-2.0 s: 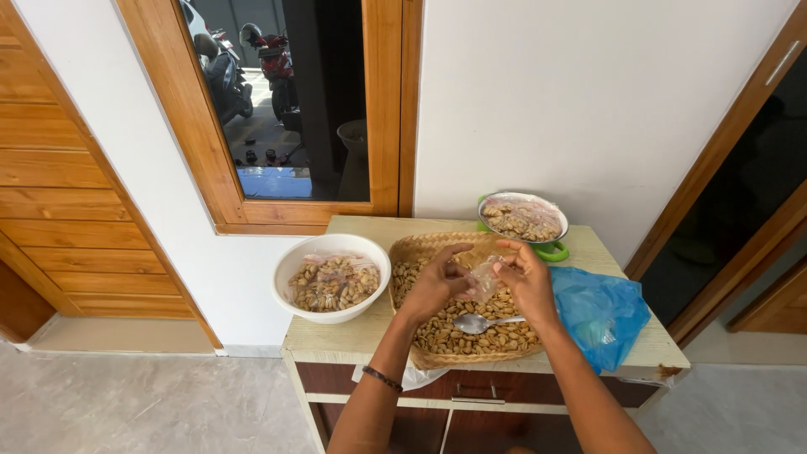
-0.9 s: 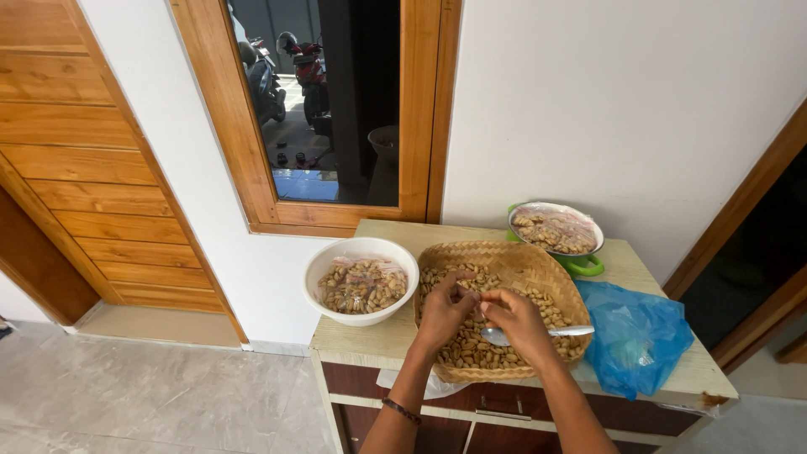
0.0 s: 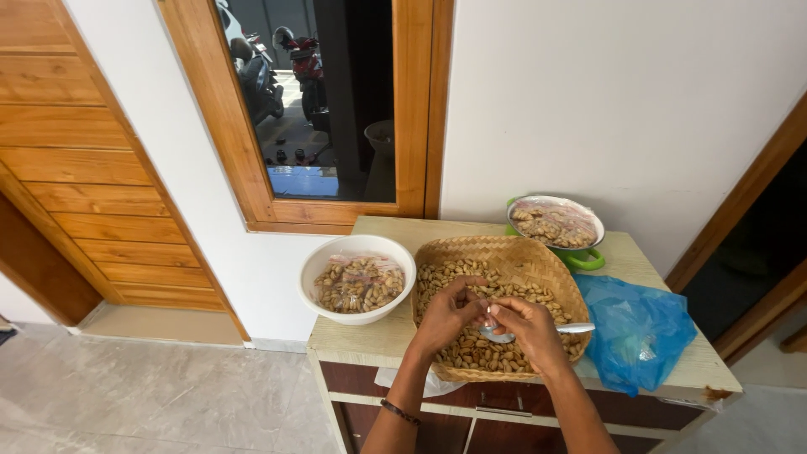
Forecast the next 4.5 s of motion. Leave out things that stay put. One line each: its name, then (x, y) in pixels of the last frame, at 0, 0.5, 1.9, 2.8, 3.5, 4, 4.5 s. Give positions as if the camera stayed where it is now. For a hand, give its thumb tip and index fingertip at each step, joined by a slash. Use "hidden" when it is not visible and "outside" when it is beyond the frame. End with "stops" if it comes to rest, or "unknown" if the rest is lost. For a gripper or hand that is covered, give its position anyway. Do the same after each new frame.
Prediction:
right hand: (493, 306)/(485, 306) (491, 314)/(485, 317) (493, 313)/(489, 308) (492, 316)/(484, 310) (489, 324)/(482, 314) (491, 320)/(485, 314) (497, 316)/(488, 312)

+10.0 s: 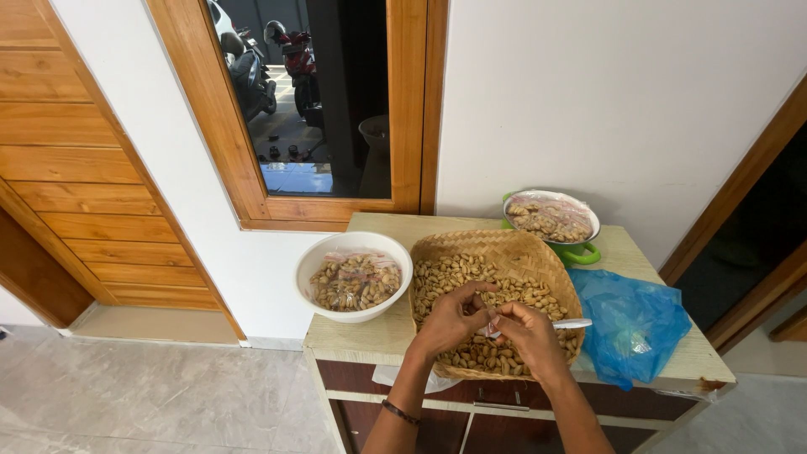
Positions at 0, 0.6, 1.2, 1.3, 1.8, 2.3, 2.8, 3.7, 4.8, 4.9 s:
small clear plastic zip bag: (490, 324) (490, 319) (484, 312) (487, 317) (489, 319) (486, 311) (484, 315) (485, 312) (447, 281) (448, 279)
left hand: (493, 314)/(499, 291) (488, 315)/(497, 291) (494, 321)/(499, 292) (500, 330)/(508, 294) (506, 335)/(507, 296) (501, 322)/(500, 289) (502, 324)/(504, 295) (503, 320)/(503, 295) (465, 286)/(447, 261) (467, 286)/(449, 262)
right hand: (492, 317)/(487, 323) (496, 320)/(495, 319) (507, 318)/(494, 312) (512, 317)/(497, 311) (516, 315)/(501, 312) (506, 316)/(493, 314) (499, 310)/(491, 323) (509, 308)/(497, 306) (544, 318)/(551, 308) (541, 324)/(547, 317)

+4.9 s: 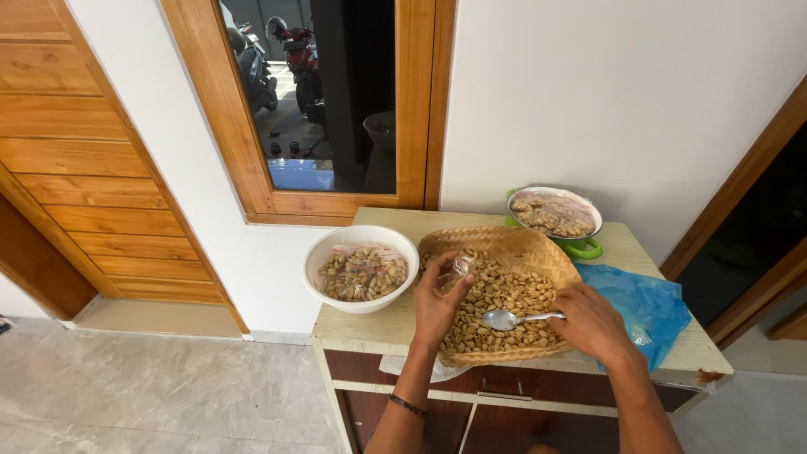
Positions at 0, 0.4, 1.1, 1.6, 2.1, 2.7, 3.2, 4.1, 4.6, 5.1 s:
small clear plastic zip bag: (456, 271) (455, 271) (461, 271) (465, 277) (471, 289) (465, 279) (450, 276) (464, 281) (460, 277) (478, 313)
metal spoon: (522, 319) (533, 278) (512, 296) (533, 268) (515, 261) (525, 253) (498, 300) (505, 260) (517, 299) hidden
left hand: (475, 278)/(457, 254) (474, 278)/(457, 255) (474, 276)/(460, 254) (483, 285)/(463, 255) (494, 300)/(479, 265) (487, 288)/(468, 257) (468, 275)/(447, 250) (479, 286)/(459, 257) (473, 278)/(458, 257) (488, 292)/(491, 270)
right hand: (546, 317)/(551, 310) (565, 291)/(558, 287) (544, 292)/(532, 283) (588, 254)/(577, 268) (537, 210)/(534, 234) (547, 214)/(540, 238) (532, 265)/(520, 283) (553, 248)/(537, 258) (550, 279)/(542, 289) (492, 307)/(488, 307)

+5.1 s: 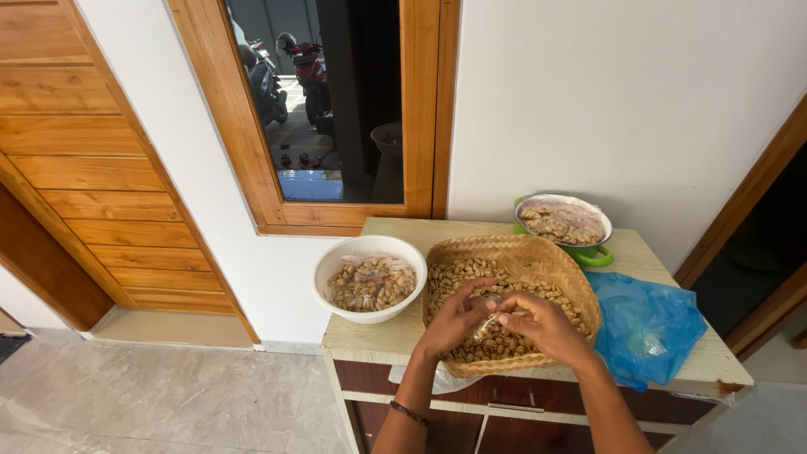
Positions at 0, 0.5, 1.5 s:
left hand: (498, 299)/(500, 277) (474, 280)/(481, 280) (499, 305)/(497, 312)
right hand: (502, 314)/(498, 314) (514, 300)/(513, 313) (511, 316)/(510, 301)

